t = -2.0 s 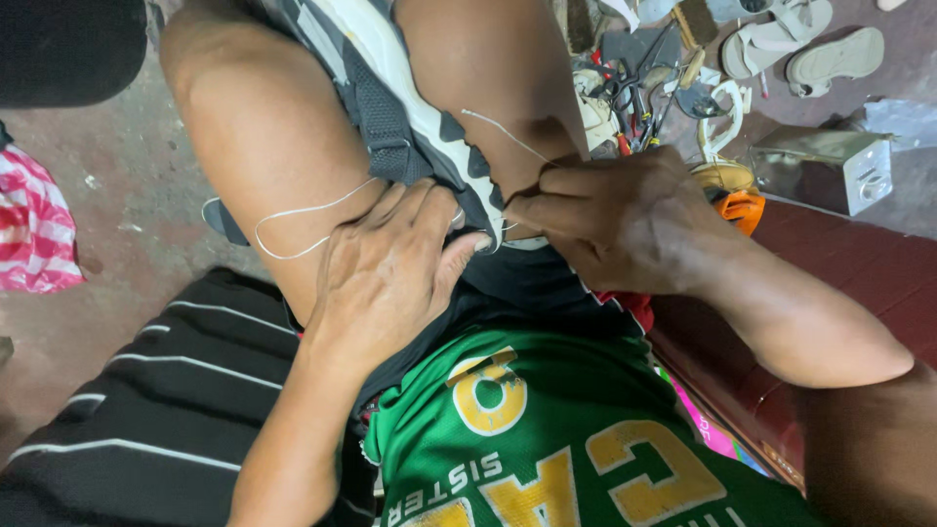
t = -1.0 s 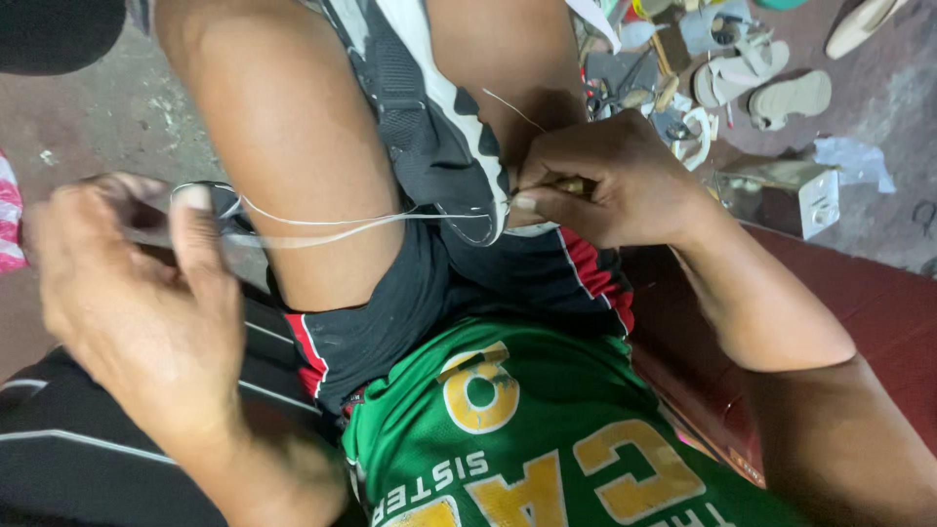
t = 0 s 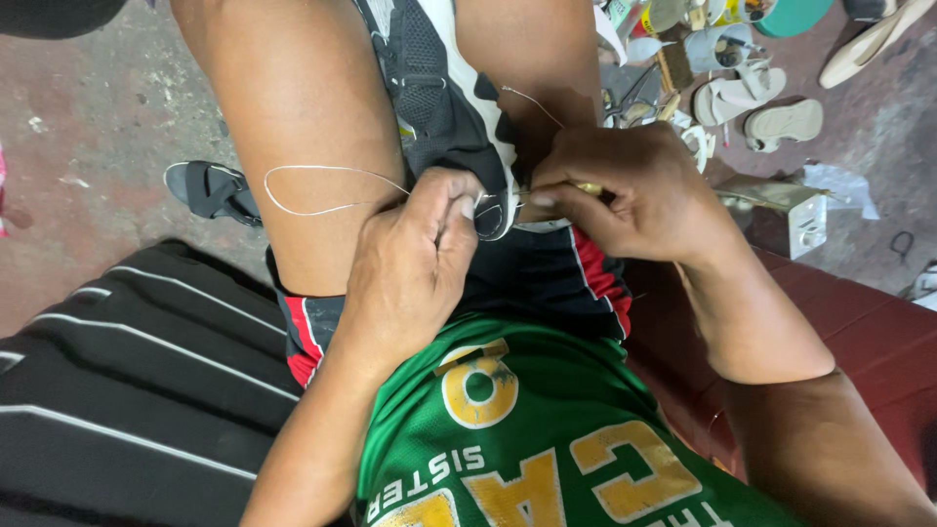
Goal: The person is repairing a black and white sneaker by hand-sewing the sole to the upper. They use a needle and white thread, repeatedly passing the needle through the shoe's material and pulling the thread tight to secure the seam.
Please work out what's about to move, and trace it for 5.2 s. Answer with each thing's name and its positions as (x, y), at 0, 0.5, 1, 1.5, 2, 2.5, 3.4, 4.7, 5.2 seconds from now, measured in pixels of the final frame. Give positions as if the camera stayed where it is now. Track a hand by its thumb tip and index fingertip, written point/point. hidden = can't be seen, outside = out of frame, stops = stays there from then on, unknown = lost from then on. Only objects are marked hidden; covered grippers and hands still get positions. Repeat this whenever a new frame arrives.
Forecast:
black and white sandal-style sneaker: (439, 88) (453, 92) (444, 99) (468, 67) (468, 76) (449, 42) (451, 50) (434, 81) (428, 60)
sewing awl needle with brass-colored handle: (578, 189) (531, 201) (556, 199) (560, 211) (580, 233) hidden hidden (541, 211) hidden
white thread: (329, 168) (339, 165) (341, 180) (531, 211) (376, 174) (376, 167) (367, 160) (380, 182) (428, 205)
left hand: (465, 205)/(468, 188) (483, 216)/(472, 212) (481, 218)/(471, 217) (484, 221)/(464, 191) (503, 231)/(502, 210) (474, 257)/(487, 194) (548, 257)/(468, 104) (326, 209)/(308, 169) (462, 229)/(417, 208)
right hand: (547, 198)/(547, 189) (547, 206)/(549, 204) (536, 220)/(603, 205) (570, 221)/(628, 215) (532, 273)/(539, 214) (558, 275)/(548, 259) (645, 221)/(621, 185) (483, 267)/(505, 136) (507, 180)/(440, 163)

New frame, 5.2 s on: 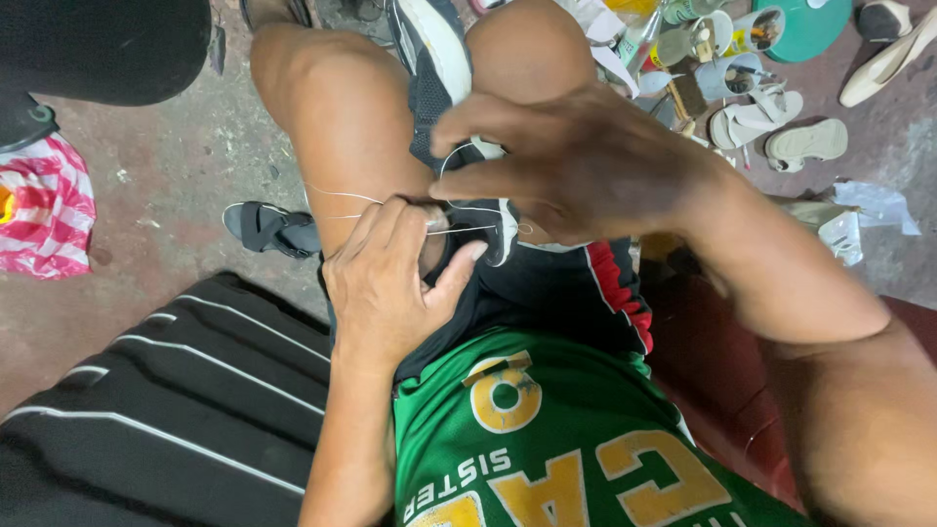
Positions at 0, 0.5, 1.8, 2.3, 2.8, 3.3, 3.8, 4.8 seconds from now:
black and white sandal-style sneaker: (444, 95) (450, 130) (454, 127) (453, 120) (463, 121) (464, 117) (469, 114) (473, 114)
sewing awl needle with brass-colored handle: hidden hidden (606, 183) (547, 216) (621, 205) (688, 194) (545, 215) (554, 219)
white thread: (447, 220) (455, 221) (549, 219) (461, 224) (475, 228) (568, 195) (359, 161) (367, 167)
left hand: (479, 241)/(437, 224) (442, 222)/(417, 249) (481, 244)/(445, 228) (500, 238)/(428, 249) (466, 229)/(425, 249) (503, 231)/(468, 170) (479, 215)/(486, 162) (501, 239)/(490, 178)
right hand: (517, 195)/(456, 181) (542, 167)/(528, 177) (613, 209)/(614, 191) (501, 223)/(524, 233) (503, 206)/(535, 219) (681, 133)/(675, 158) (578, 229)/(551, 203) (584, 228)/(558, 213)

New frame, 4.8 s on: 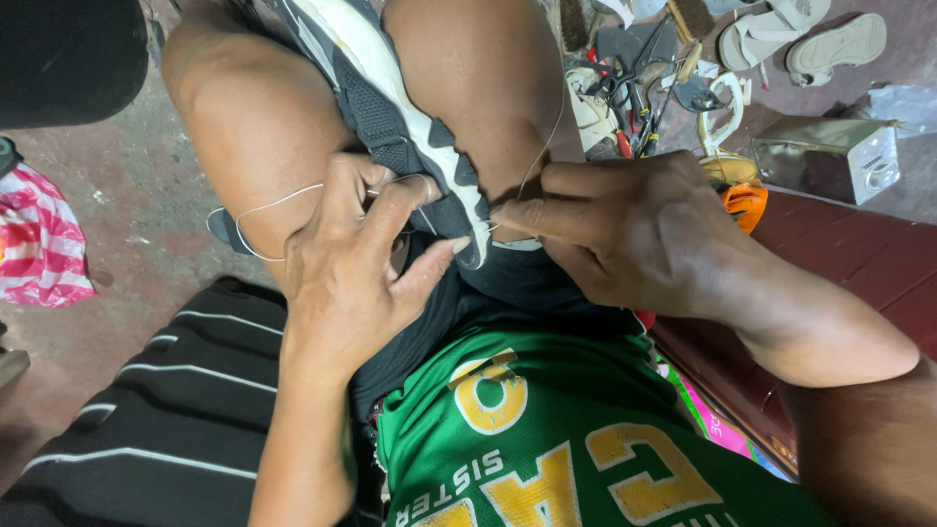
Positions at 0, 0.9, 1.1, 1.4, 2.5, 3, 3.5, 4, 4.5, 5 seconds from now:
black and white sandal-style sneaker: (395, 117) (399, 125) (398, 127) (399, 125) (421, 116) (441, 90) (458, 93) (449, 95) (444, 103) (440, 87)
sewing awl needle with brass-colored handle: (501, 224) (500, 229) (494, 233) (540, 236) (588, 171) (611, 164) (613, 172) (601, 167) (602, 177) (607, 172)
white thread: (286, 198) (288, 201) (291, 200) (286, 200) (335, 190) (358, 262) (392, 65) (410, 43) outside outside
left hand: (453, 248)/(426, 186) (455, 252)/(437, 203) (450, 256)/(435, 205) (445, 253)/(432, 206) (111, 350)/(77, 379) (319, 62)/(318, 53) (378, 26)/(362, 39) (405, 4)/(374, 29) outside unknown
right hand: (537, 228)/(502, 219) (532, 226)/(509, 218) (513, 229)/(503, 221) (504, 229)/(508, 224) (553, 183)/(556, 179) (570, 182)/(572, 177) (570, 183)/(571, 185) (561, 182)/(563, 181) (561, 187)/(563, 185) (563, 180)/(569, 178)

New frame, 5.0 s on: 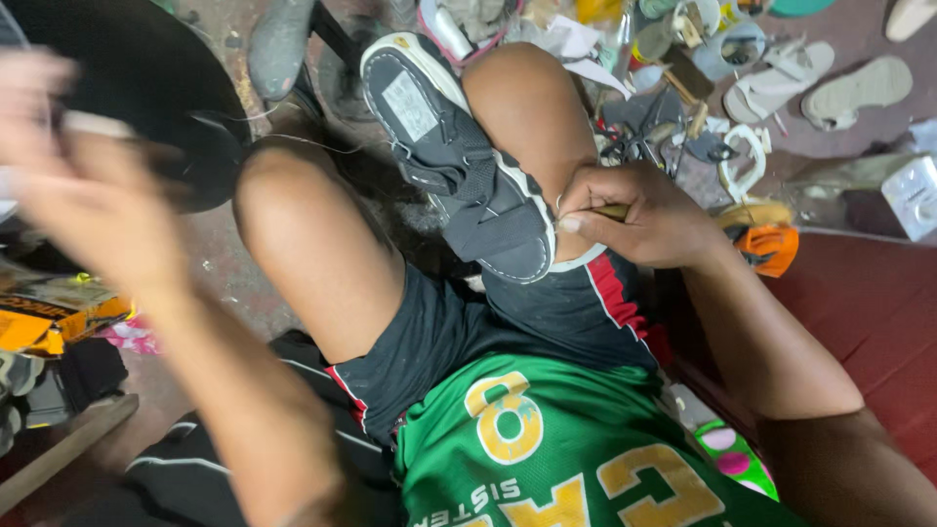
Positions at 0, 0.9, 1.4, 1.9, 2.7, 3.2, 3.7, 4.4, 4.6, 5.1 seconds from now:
black and white sandal-style sneaker: (457, 158) (434, 172) (431, 174) (432, 182) (431, 185) (435, 181) (440, 183) (440, 210) (439, 222) (462, 274)
sewing awl needle with brass-colored handle: (606, 212) (586, 213) (581, 215) (581, 218) (578, 221) (584, 217) (585, 221) (576, 261) (572, 279) hidden
white thread: (284, 91) (316, 139) (300, 144) (300, 145) (412, 254) (413, 266) (412, 266) (556, 187) (547, 192) (484, 248)
right hand: (568, 223)/(573, 220) (547, 230)/(553, 224) (544, 229)/(550, 227) (544, 233)/(552, 227) (541, 233)/(549, 229) (546, 233)/(555, 229) (546, 235)/(551, 231) (545, 266)/(536, 261) (544, 285)/(537, 278) (561, 320)/(555, 315)

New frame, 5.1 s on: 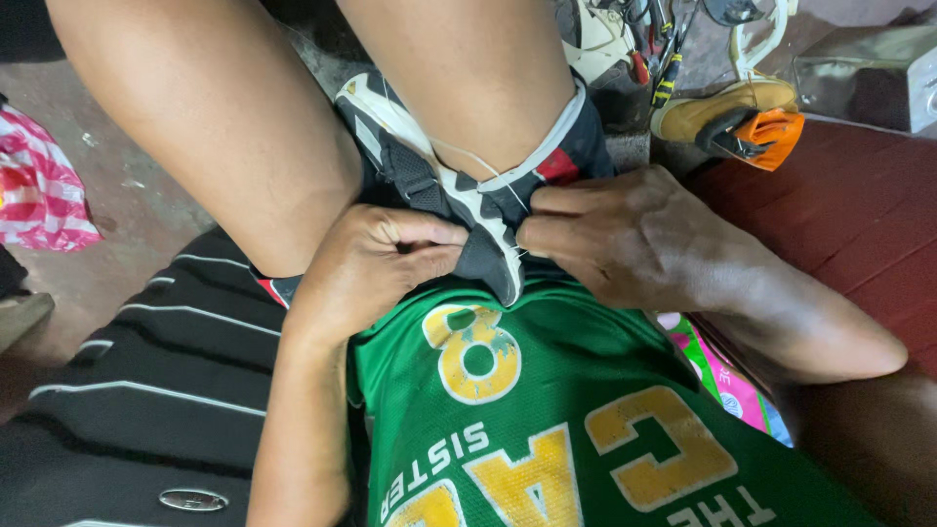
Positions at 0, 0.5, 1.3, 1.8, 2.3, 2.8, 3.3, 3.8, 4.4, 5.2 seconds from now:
black and white sandal-style sneaker: (432, 187) (423, 198) (418, 195) (420, 186) (421, 191) (407, 174) (412, 181) (401, 192) (399, 183) (379, 178)
sewing awl needle with brass-colored handle: hidden hidden hidden hidden (551, 236) (569, 257) (573, 257) (649, 247) hidden hidden
white thread: (461, 152) (466, 176) (442, 178) (471, 204) (502, 232) (492, 227) (518, 285) (549, 289) (502, 270) (508, 304)
left hand: (456, 258)/(460, 241) (460, 290)/(462, 271) (466, 285)/(470, 270) (464, 276)/(467, 264) (431, 283)/(417, 253) (512, 270)/(498, 249) (455, 276)/(459, 216) (463, 293)/(468, 246) (545, 322)/(478, 173) (456, 317)/(443, 229)
right hand: (555, 253)/(549, 247) (567, 305)/(539, 288) (532, 288)/(562, 263) (529, 282)/(598, 242) (568, 231)/(634, 198) (552, 295)/(590, 237) (534, 291)/(543, 283) (617, 289)/(644, 291) (522, 267)/(523, 254) (545, 306)/(493, 246)

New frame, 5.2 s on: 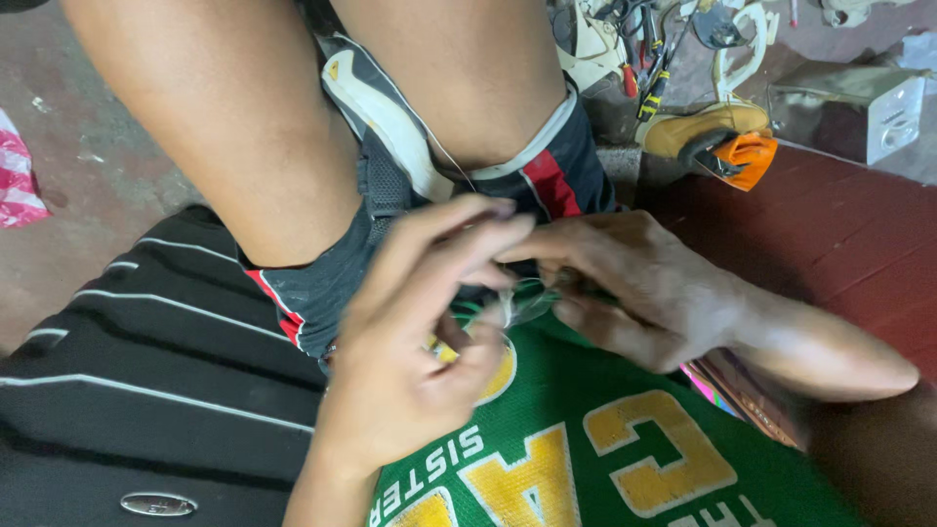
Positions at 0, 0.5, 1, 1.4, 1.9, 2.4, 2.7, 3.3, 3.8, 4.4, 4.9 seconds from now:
black and white sandal-style sneaker: (403, 168) (420, 183) (426, 173) (440, 180) (437, 175) stops
white thread: (527, 305) (555, 242) (558, 231) (563, 233) (563, 241) (557, 240) (569, 233) (569, 234) (565, 235) (566, 233) (480, 272)
left hand: (474, 314)/(476, 222) (451, 266)/(450, 225) (454, 256)/(463, 227) (418, 244)/(410, 236) (467, 247)/(467, 227) (470, 251)/(470, 229) (462, 254)/(461, 233) (471, 250)/(463, 229) (463, 255)/(472, 231) (475, 262)/(468, 243) (445, 275)/(442, 257)
right hand: (557, 309)/(513, 246) (528, 288)/(515, 221) (521, 280)/(512, 218) (520, 284)/(510, 219) (529, 283)/(516, 220) stops

